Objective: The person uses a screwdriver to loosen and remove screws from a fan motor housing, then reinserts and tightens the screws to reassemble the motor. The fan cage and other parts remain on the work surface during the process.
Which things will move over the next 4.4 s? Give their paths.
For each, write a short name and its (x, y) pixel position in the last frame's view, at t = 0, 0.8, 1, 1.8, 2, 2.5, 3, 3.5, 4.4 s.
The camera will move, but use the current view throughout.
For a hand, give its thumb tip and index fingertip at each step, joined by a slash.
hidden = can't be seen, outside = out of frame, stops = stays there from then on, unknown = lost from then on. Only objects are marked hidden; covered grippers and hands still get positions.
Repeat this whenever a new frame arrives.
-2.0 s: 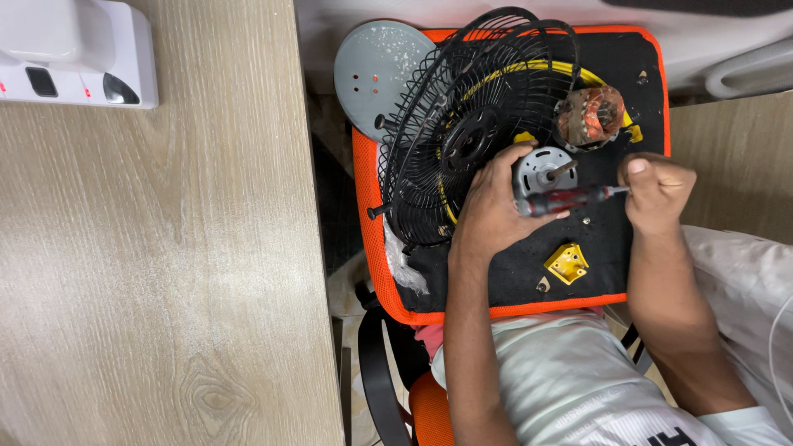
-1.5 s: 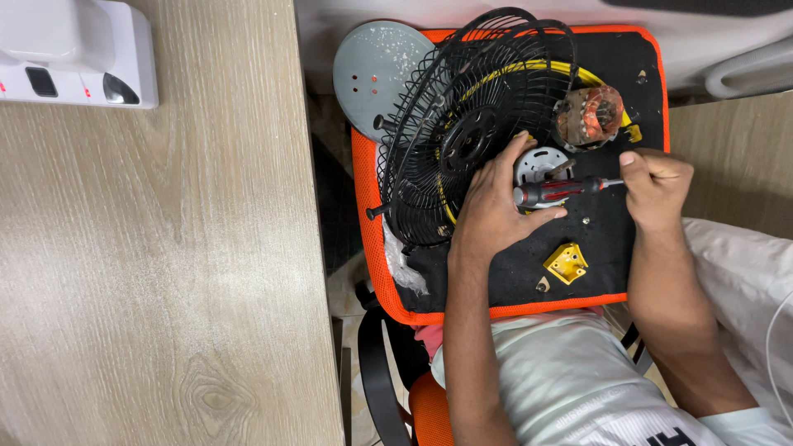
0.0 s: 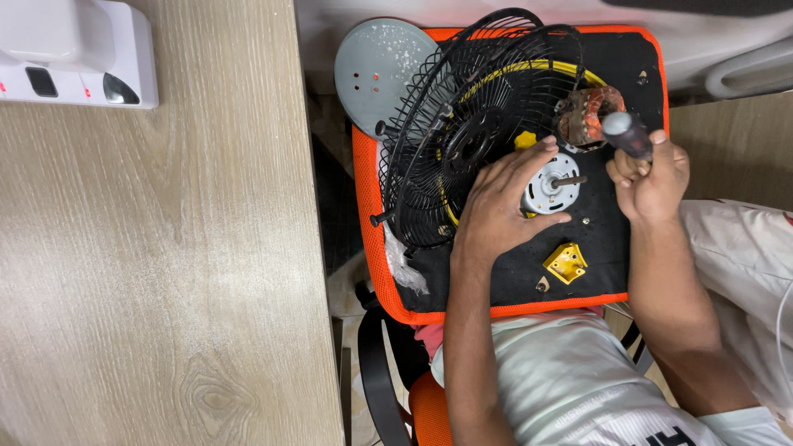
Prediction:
red and black screwdriver: (633, 140) (575, 165) (642, 179) (582, 174) (666, 177) (560, 180) (570, 168) (659, 157) (556, 157)
gray motor housing with rotor and shaft: (549, 183) (549, 189) (549, 187) (550, 197) (552, 194) stops
left hand: (569, 221)/(552, 145) (563, 223)/(531, 155) (563, 226)/(541, 147) (567, 233)/(550, 161) (564, 237)/(555, 157) (562, 240)/(557, 168) (564, 239)/(545, 161) (564, 241)/(549, 159) (561, 236)/(542, 157)
right hand: (665, 132)/(648, 174) (639, 148)/(625, 177) (679, 153)/(652, 186) (631, 148)/(626, 183) (680, 147)/(649, 184) (611, 156)/(608, 186) (617, 147)/(619, 181) (630, 149)/(629, 185) (604, 153)/(596, 186)

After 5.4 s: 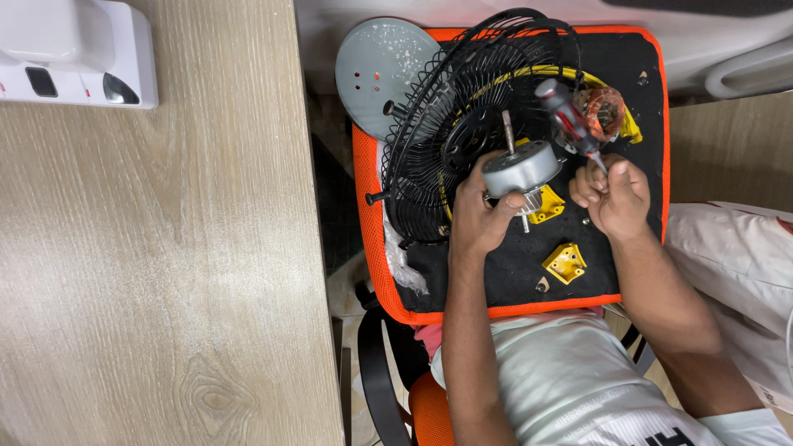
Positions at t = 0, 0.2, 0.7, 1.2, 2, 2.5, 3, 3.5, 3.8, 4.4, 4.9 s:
red and black screwdriver: (577, 129) (595, 147) (612, 118) (586, 143) (663, 137) (622, 173) (597, 156) (562, 161) (565, 162) (580, 143) (579, 135)
gray motor housing with rotor and shaft: (519, 171) (521, 171) (546, 178) (550, 179) (552, 184) (552, 181) (554, 180) (553, 186) (553, 185) (544, 173) (532, 174)
left hand: (524, 200)/(512, 158) (536, 200)/(512, 154) (563, 216)/(533, 142) (555, 218)/(539, 144) (557, 225)/(546, 150) (554, 221)/(544, 146) (558, 223)/(541, 146) (558, 222)/(538, 152) (559, 223)/(538, 153) (564, 206)/(525, 139) (522, 177)/(513, 148)
right hand: (626, 163)/(603, 186) (629, 177)/(600, 194) (591, 174)/(581, 167) (620, 165)/(606, 176) (665, 171)/(660, 171) (651, 192)/(646, 186) (636, 179)/(627, 182) (610, 173)/(608, 180) (619, 170)/(611, 180) (619, 163)/(608, 178) (574, 209)/(588, 190)

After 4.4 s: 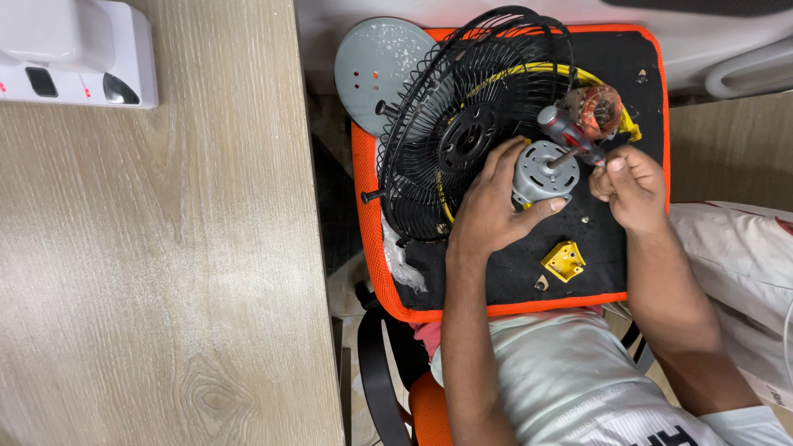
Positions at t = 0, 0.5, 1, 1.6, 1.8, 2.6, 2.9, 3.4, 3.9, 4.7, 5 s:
red and black screwdriver: (580, 142) (579, 134) (583, 120) (568, 120) (567, 120) (568, 122) (567, 122) (567, 123) (636, 116) (578, 120) (571, 120)
gray motor housing with rotor and shaft: (544, 172) (532, 173) (536, 164) (534, 166) (535, 165) (537, 167) (538, 167) (537, 168) (553, 170) (547, 185) (547, 190)
left hand: (564, 205)/(525, 138) (522, 176)/(513, 147) (534, 168)/(518, 145) (541, 179)/(513, 147) (544, 179)/(514, 146) (548, 184)/(516, 150) (548, 181)/(522, 143) (549, 181)/(526, 145) (566, 207)/(554, 157) (574, 222)/(542, 141) (571, 234)/(545, 149)
right hand: (619, 162)/(608, 177) (574, 208)/(588, 189) (545, 204)/(572, 176) (539, 204)/(564, 178) (539, 202)/(553, 171) (548, 195)/(551, 173) (548, 197)/(552, 173) (552, 200)/(558, 178) (647, 169)/(617, 182) (577, 190)/(582, 175) (563, 197)/(576, 177)

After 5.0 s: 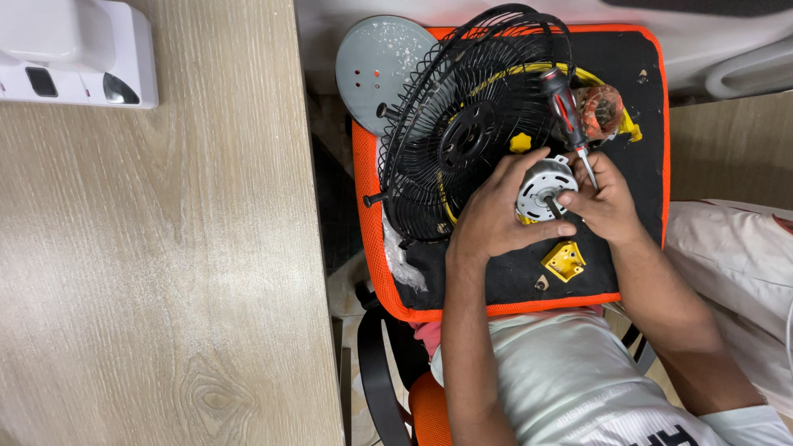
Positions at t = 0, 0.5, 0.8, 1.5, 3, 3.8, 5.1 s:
red and black screwdriver: (570, 120) (596, 122) (587, 124) (632, 111) (552, 229) (537, 197) (535, 165)
gray motor housing with rotor and shaft: (546, 190) (544, 193) (543, 195) (588, 210) (540, 130) (527, 136) (523, 139)
left hand: (571, 234)/(544, 149) (571, 234)/(548, 163) (569, 234)/(545, 169) (551, 191)/(537, 154) (539, 160)/(512, 127) (520, 160)/(505, 142) (529, 168)/(494, 163)
right hand: (562, 197)/(575, 176) (574, 217)/(583, 179) (577, 228)/(582, 183) (627, 206)/(627, 191) (571, 236)/(565, 221) (562, 202)/(563, 199) (561, 176)/(563, 176)

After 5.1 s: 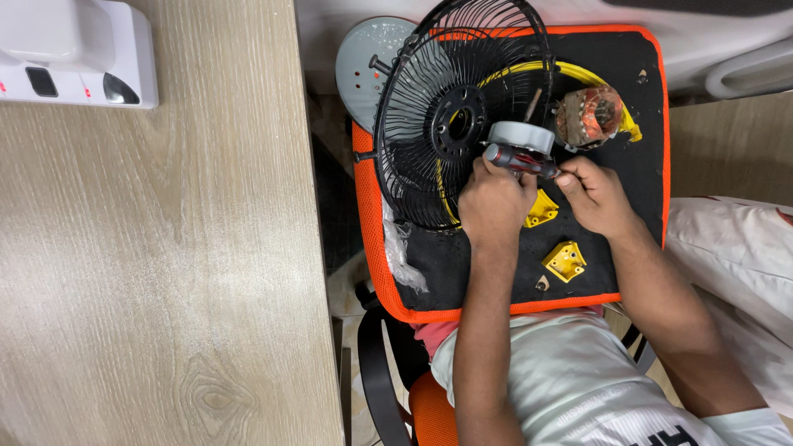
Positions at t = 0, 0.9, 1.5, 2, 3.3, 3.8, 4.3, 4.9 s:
left hand: (526, 167)/(492, 163) (554, 167)/(507, 161) (557, 171)/(509, 162) (555, 169)/(518, 170) (554, 166)/(512, 166) (540, 165)/(510, 154) (522, 173)/(492, 162) (530, 172)/(501, 173)

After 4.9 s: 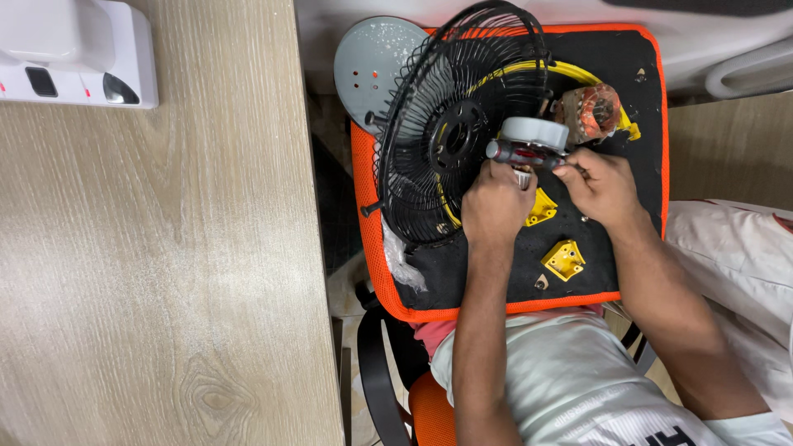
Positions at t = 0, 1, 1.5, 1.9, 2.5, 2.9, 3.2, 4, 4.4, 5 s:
red and black screwdriver: (535, 156) (517, 218) (517, 227) (519, 201) (515, 226) (526, 199) (544, 157) (511, 250) (507, 254) (523, 240)
left hand: (531, 172)/(502, 173) (531, 172)/(508, 165) (531, 164)/(509, 166) (536, 169)/(513, 170) (541, 173)/(517, 169) (538, 170)/(518, 169) (539, 174)/(513, 175) (536, 176)/(513, 169) stops
right hand: (555, 176)/(565, 177) (549, 200)/(558, 198) (552, 211)/(559, 205) (548, 210)/(553, 204) (550, 220)/(555, 214) (554, 209)/(556, 207) (571, 173)/(574, 179) (549, 227)/(557, 221) (549, 229)/(556, 220) (558, 224)/(564, 216)

